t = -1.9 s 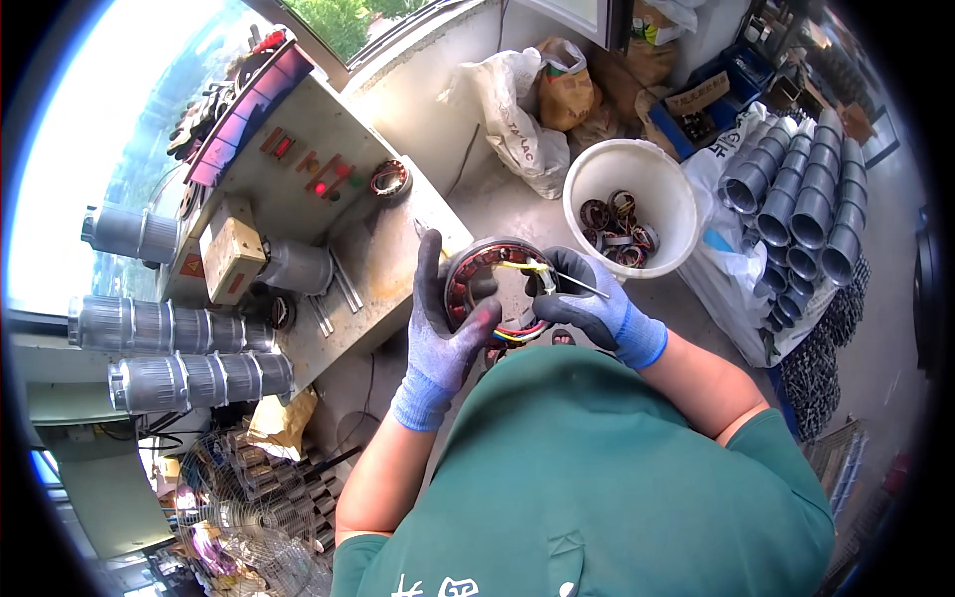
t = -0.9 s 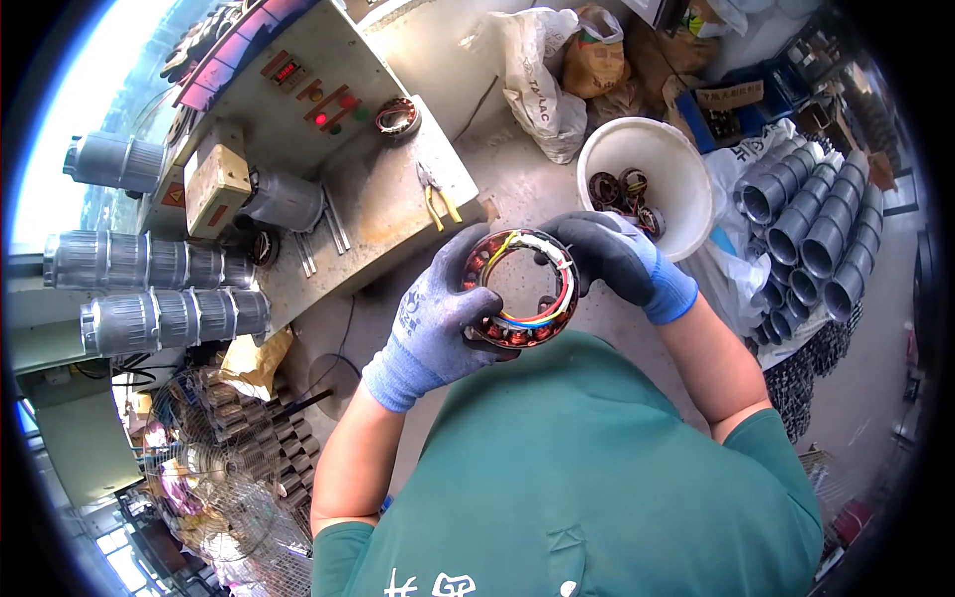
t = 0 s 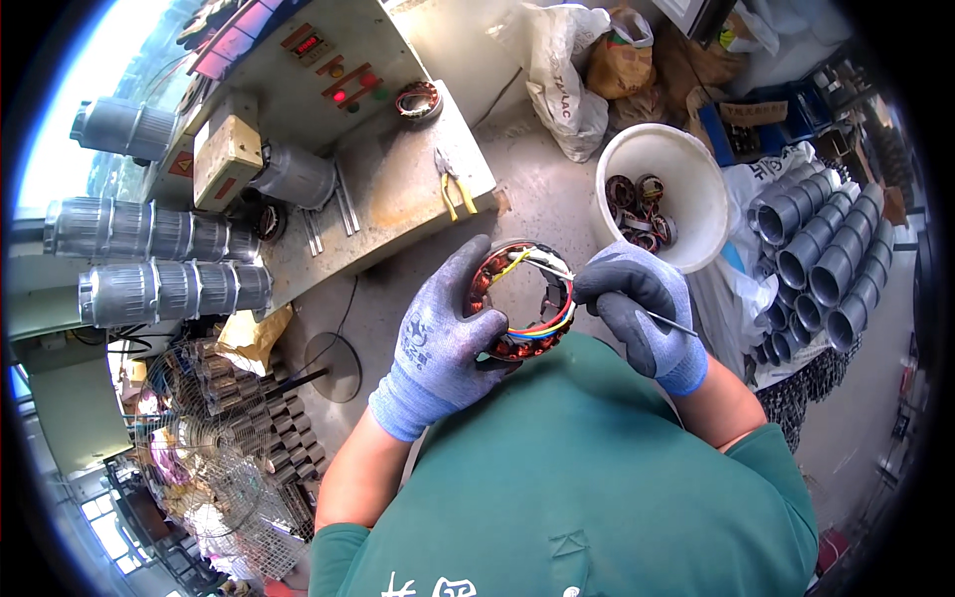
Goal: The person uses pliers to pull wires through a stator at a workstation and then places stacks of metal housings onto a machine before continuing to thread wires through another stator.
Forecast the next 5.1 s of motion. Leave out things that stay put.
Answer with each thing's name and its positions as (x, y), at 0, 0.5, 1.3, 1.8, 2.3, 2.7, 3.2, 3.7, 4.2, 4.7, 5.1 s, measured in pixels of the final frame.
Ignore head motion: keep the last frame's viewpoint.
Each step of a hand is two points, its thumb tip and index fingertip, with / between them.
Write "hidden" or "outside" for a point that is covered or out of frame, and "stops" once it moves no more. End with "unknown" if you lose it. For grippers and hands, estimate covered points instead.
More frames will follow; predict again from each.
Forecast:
ring stator with copper coils and colored wires: (519, 300) (512, 299) (361, 285) (268, 271) (281, 258) (281, 267) (273, 255) stops
ring stator with copper coils and colored wires: hidden hidden hidden hidden hidden hidden hidden hidden (626, 226) (635, 214) (575, 179)
thin metal pick tool: (619, 303) (612, 299) (549, 312) (424, 333) (422, 273) (558, 269) hidden hidden hidden hidden (604, 211)
left hand: (513, 352)/(502, 321) (515, 363)/(493, 319) (314, 303)/(435, 262) (270, 284)/(377, 241) (282, 267)/(330, 246) (306, 271)/(294, 272) (301, 284)/(285, 281) (343, 357)/(333, 352) (374, 380)/(361, 375) (396, 319)/(385, 306) (505, 160)/(523, 177)
right hand: (611, 304)/(586, 292) (605, 304)/(586, 291) (552, 326)/(531, 315) (439, 339)/(400, 329) (429, 286)/(410, 272) (539, 254)/(531, 245) (665, 279)/(669, 262) (642, 236)/(647, 228) (625, 231)/(626, 227) (631, 225)/(638, 222) (579, 221)/(590, 187)

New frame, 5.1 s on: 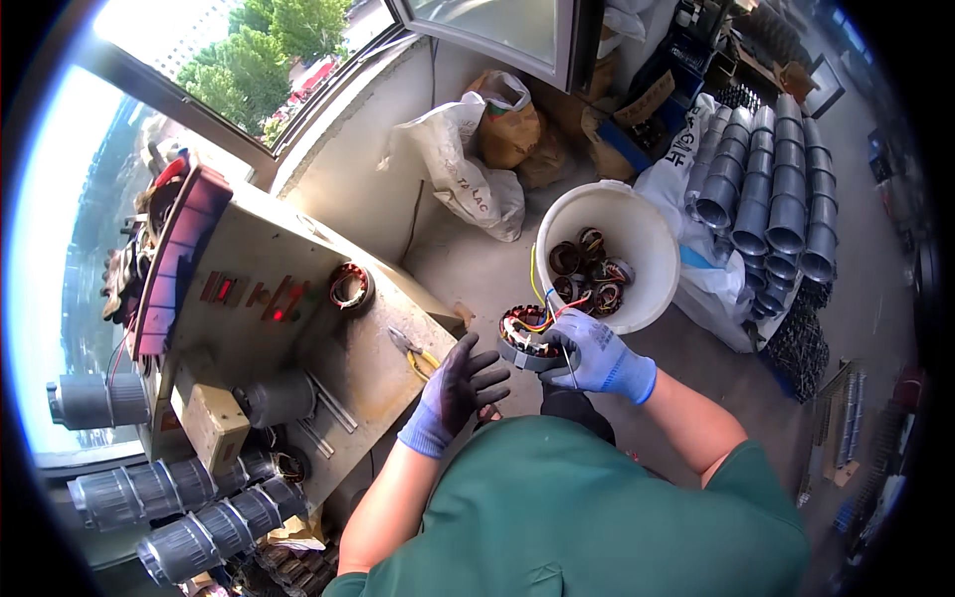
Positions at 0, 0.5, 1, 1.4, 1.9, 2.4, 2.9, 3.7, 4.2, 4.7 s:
ring stator with copper coils and colored wires: (530, 337) (460, 464) (428, 434) (423, 437) (412, 446) (406, 444) (401, 454) (403, 457) (407, 454) (409, 450)
thin metal pick tool: (567, 355) (496, 483) (472, 514) (478, 504) (466, 504) (471, 491) (487, 511) (472, 529) (467, 531) (490, 512)
left hand: (460, 348)/(480, 341) (443, 445)/(466, 429) (408, 434)/(420, 421) (404, 441)/(415, 424) (393, 448)/(394, 435) (387, 450)/(388, 424) (389, 457)/(394, 456) (396, 463)/(398, 463) (397, 458)/(402, 462) (408, 464)/(395, 451)
right hand: (549, 375)/(546, 339) (492, 497)/(468, 480) (471, 519)/(457, 504) (480, 508)/(464, 498) (476, 509)/(459, 501) (478, 489)/(461, 488) (486, 513)/(470, 501) (470, 532)/(457, 523) (464, 531)/(450, 526) (490, 515)/(473, 508)

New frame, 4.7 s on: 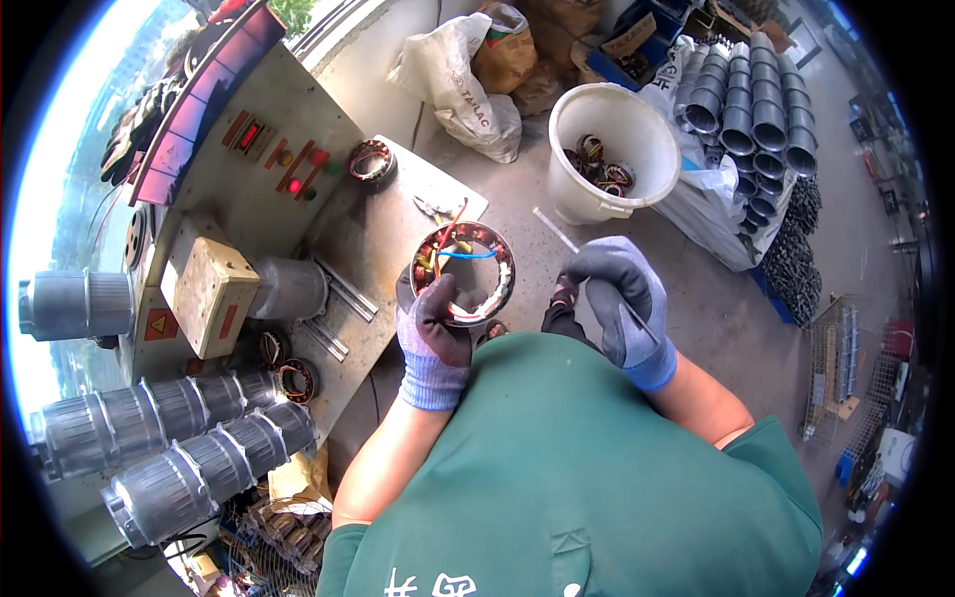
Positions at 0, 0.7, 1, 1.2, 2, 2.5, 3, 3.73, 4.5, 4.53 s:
ring stator with copper coils and colored wires: (463, 275) (467, 276) (471, 278) (471, 278) (474, 275) (461, 279) (464, 282) (508, 260) (564, 215) (566, 210)
thin metal pick tool: (594, 272) (597, 298) (584, 296) (580, 294) (554, 300) (569, 301) (573, 278) (565, 251) (605, 185) (605, 177)
left hand: (460, 296)/(446, 278) (454, 290)/(436, 254) (461, 288)/(438, 255) (462, 284)/(437, 254) (475, 280)/(444, 256) (449, 288)/(434, 260) (446, 292)/(434, 254) (506, 277)/(436, 211) (564, 263)/(538, 224) (572, 261)/(543, 225)
right hand: (592, 284)/(576, 266) (587, 299)/(573, 296) (567, 296)/(557, 292) (563, 295)/(556, 292) (541, 303)/(541, 288) (561, 300)/(552, 291) (567, 276)/(548, 267) (535, 262)/(529, 250) (593, 199)/(576, 198) (595, 191)/(578, 196)

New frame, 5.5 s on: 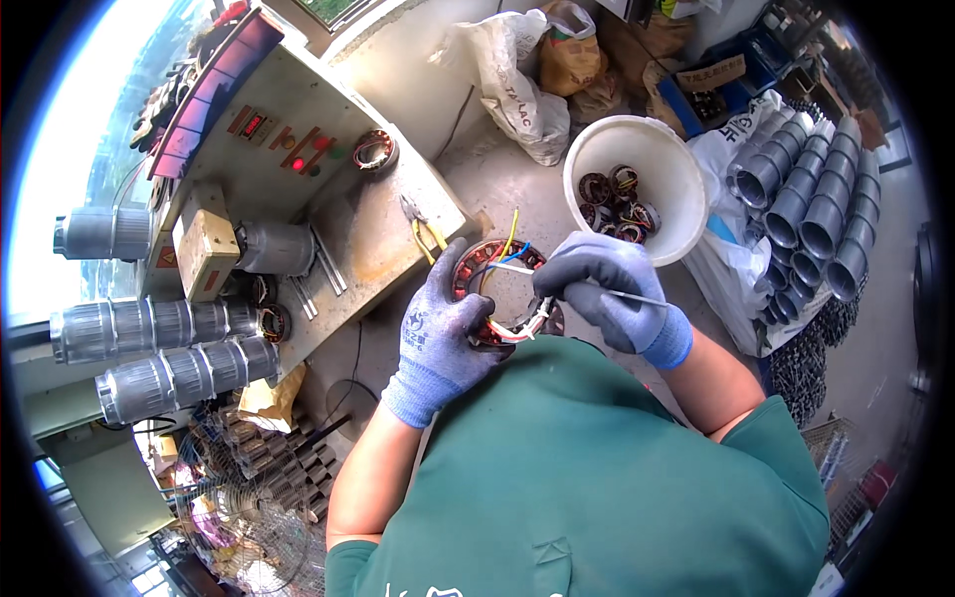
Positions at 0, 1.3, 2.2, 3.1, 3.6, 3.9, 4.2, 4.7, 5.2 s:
ring stator with copper coils and colored wires: (501, 293) (499, 295) (473, 294) (471, 295) (460, 298) (457, 300) (435, 292) (401, 288) (340, 310)
thin metal pick tool: (576, 284) (581, 286) (549, 279) (543, 278) (588, 250) (579, 242) (587, 258) (569, 270) (527, 279)
left hand: (503, 341)/(492, 308) (487, 324)/(478, 310) (488, 335)/(458, 315) (467, 336)/(445, 320) (472, 338)/(440, 319) (471, 341)/(440, 319) (462, 341)/(431, 303) (335, 313)/(429, 272) (287, 339)/(375, 293)
right hand: (577, 293)/(550, 283) (571, 280)/(567, 274) (545, 286)/(526, 276) (557, 284)/(531, 282) (600, 262)/(570, 252) (575, 247)/(555, 233) (589, 264)/(565, 251) (577, 278)/(555, 269) (529, 289)/(514, 280)

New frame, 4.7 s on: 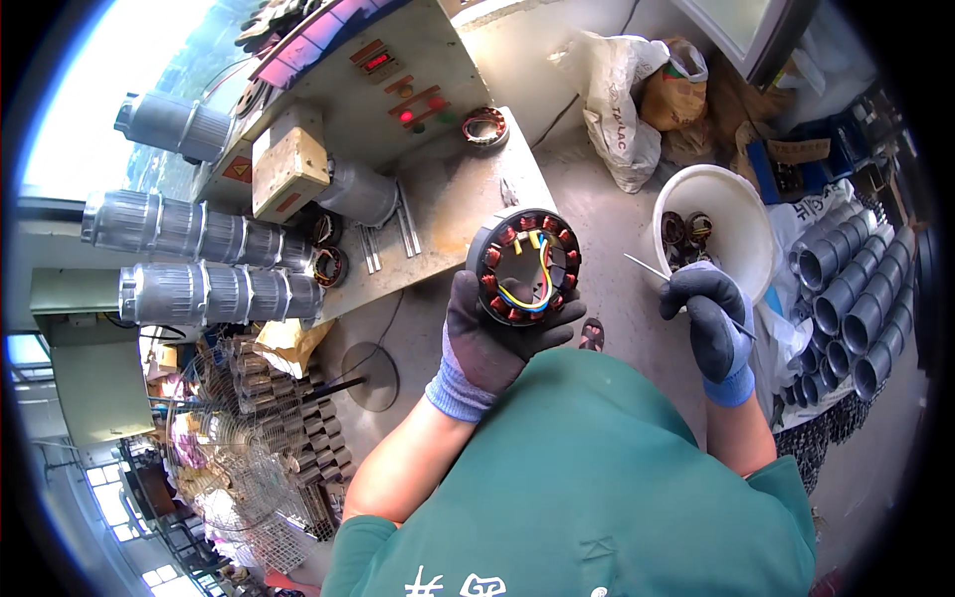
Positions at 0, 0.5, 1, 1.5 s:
ring stator with copper coils and colored wires: (525, 266) (450, 269) (364, 273) (324, 227)
thin metal pick tool: (689, 294) (656, 292) (632, 275) (657, 289)
left hand: (453, 270)/(550, 258) (379, 282)/(491, 262) (371, 277)/(367, 274) (343, 220)/(325, 229)
right hand: (695, 304)/(676, 290) (658, 301)/(641, 290) (630, 271)/(618, 259) (658, 286)/(653, 274)

